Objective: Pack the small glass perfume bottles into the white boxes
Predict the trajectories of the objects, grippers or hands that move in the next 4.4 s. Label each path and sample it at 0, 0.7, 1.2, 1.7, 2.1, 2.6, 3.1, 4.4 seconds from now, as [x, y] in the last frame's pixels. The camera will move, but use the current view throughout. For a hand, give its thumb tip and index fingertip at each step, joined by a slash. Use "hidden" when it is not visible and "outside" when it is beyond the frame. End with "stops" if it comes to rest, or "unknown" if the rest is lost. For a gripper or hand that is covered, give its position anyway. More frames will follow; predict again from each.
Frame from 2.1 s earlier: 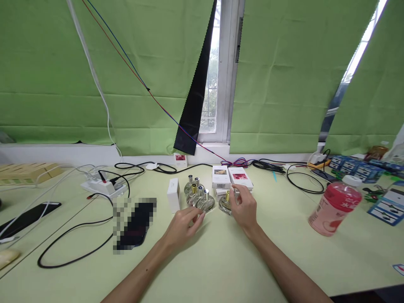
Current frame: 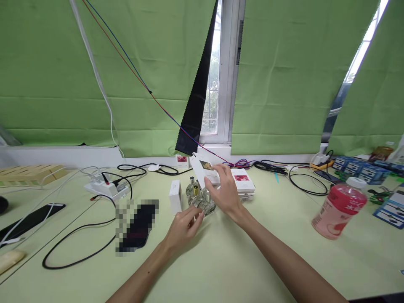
white perfume box with dark yellow picture: [205, 171] [205, 199] [201, 205] [199, 217] [198, 221] [200, 221] [200, 223] [203, 224]
left hand: [201, 214]/[202, 219] [190, 206]/[192, 202] [187, 199]/[186, 197] [188, 200]/[189, 197] [190, 204]/[193, 196] [187, 207]/[196, 197] [192, 214]/[194, 207] [201, 221]/[203, 212]
right hand: [208, 178]/[209, 168] [222, 200]/[215, 196] [217, 211]/[210, 204] [207, 237]/[206, 198] [201, 249]/[207, 195] [201, 246]/[207, 195] [202, 250]/[209, 194] [211, 222]/[204, 203]

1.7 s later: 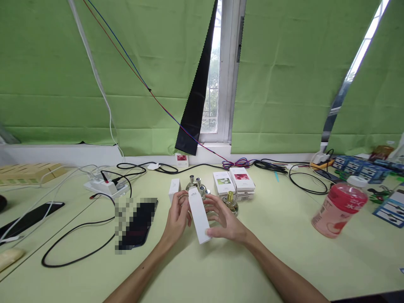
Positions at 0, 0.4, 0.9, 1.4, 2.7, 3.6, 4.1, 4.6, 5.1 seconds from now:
white perfume box with dark yellow picture: [199, 215] [198, 219] [200, 219] [200, 222] [202, 223] [206, 219] stops
left hand: [187, 198]/[189, 196] [190, 202]/[193, 195] [187, 206]/[195, 195] [192, 213]/[193, 206] [201, 220]/[202, 210] [198, 212]/[204, 210] [200, 217]/[204, 205] [203, 219]/[204, 201] [205, 223]/[203, 200]
right hand: [207, 236]/[205, 197] [201, 247]/[207, 194] [201, 244]/[207, 194] [202, 249]/[209, 192] [211, 221]/[204, 202] [217, 205]/[212, 201] [214, 209]/[211, 197] [215, 215]/[206, 197] [215, 215]/[208, 193]

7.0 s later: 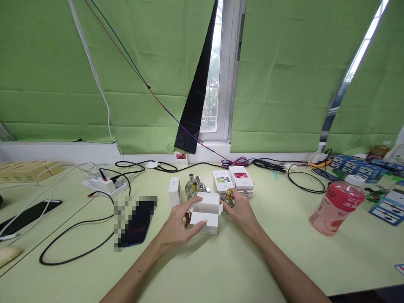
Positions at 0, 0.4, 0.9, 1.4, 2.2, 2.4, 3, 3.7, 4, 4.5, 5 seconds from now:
round glass perfume bottle with gold cap: [229, 199] [229, 200] [229, 200] [229, 201] [224, 207] [224, 206] [230, 203] [222, 211] stops
white perfume box with dark yellow picture: [205, 215] [207, 215] [207, 217] [208, 219] [194, 211] [198, 212] [201, 214] [202, 219] [203, 220] [205, 220] [207, 219]
left hand: [203, 220]/[201, 201] [205, 222]/[201, 201] [206, 224]/[204, 202] [207, 225]/[205, 204] [197, 217]/[192, 202] [200, 219]/[197, 209] [202, 218]/[203, 214] [207, 225]/[208, 214] [210, 229]/[211, 216] [213, 234]/[217, 221] [213, 234]/[217, 211]
right hand: [223, 201]/[226, 195] [225, 202]/[226, 195] [226, 202]/[228, 189] [226, 202]/[227, 186] [225, 199]/[227, 191] [225, 196]/[228, 190] [232, 192]/[232, 188] [222, 199]/[225, 195] [222, 199]/[225, 196] [219, 200]/[225, 198] [218, 200]/[223, 198]

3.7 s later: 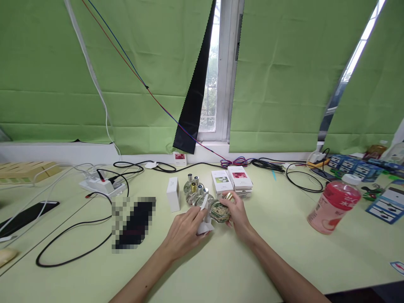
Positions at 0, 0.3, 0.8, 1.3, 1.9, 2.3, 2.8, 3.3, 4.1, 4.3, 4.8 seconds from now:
left hand: [205, 225]/[207, 214] [209, 229]/[209, 216] [212, 235]/[216, 221] [212, 234]/[216, 211] [207, 232]/[209, 202] [208, 234]/[211, 203] [205, 235]/[210, 205] [206, 234]/[207, 207] [208, 230]/[201, 208] stops
right hand: [220, 199]/[223, 195] [220, 199]/[224, 196] [218, 200]/[223, 198] [217, 200]/[222, 198] [215, 201]/[220, 198] [214, 203]/[219, 200] [213, 203]/[219, 200] [213, 202]/[218, 200] stops

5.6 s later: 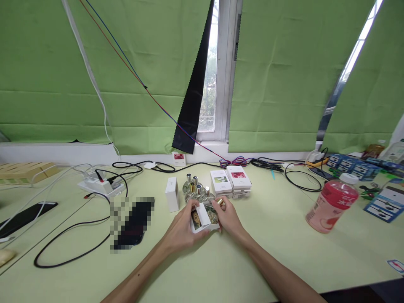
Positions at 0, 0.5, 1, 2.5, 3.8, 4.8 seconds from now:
right hand: [211, 200]/[214, 204] [216, 197]/[215, 206] [216, 198]/[217, 208] [216, 196]/[218, 208] [208, 202]/[215, 213] [205, 205]/[212, 214]

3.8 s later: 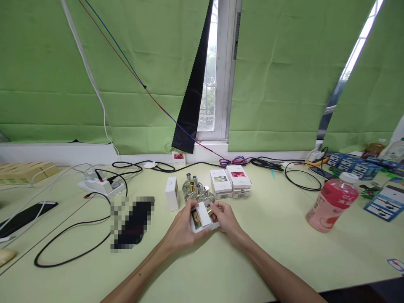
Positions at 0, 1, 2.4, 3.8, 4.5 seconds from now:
right hand: [207, 202]/[215, 212] [205, 204]/[212, 214] [204, 207]/[209, 216] [211, 201]/[215, 204] [210, 206]/[212, 202]

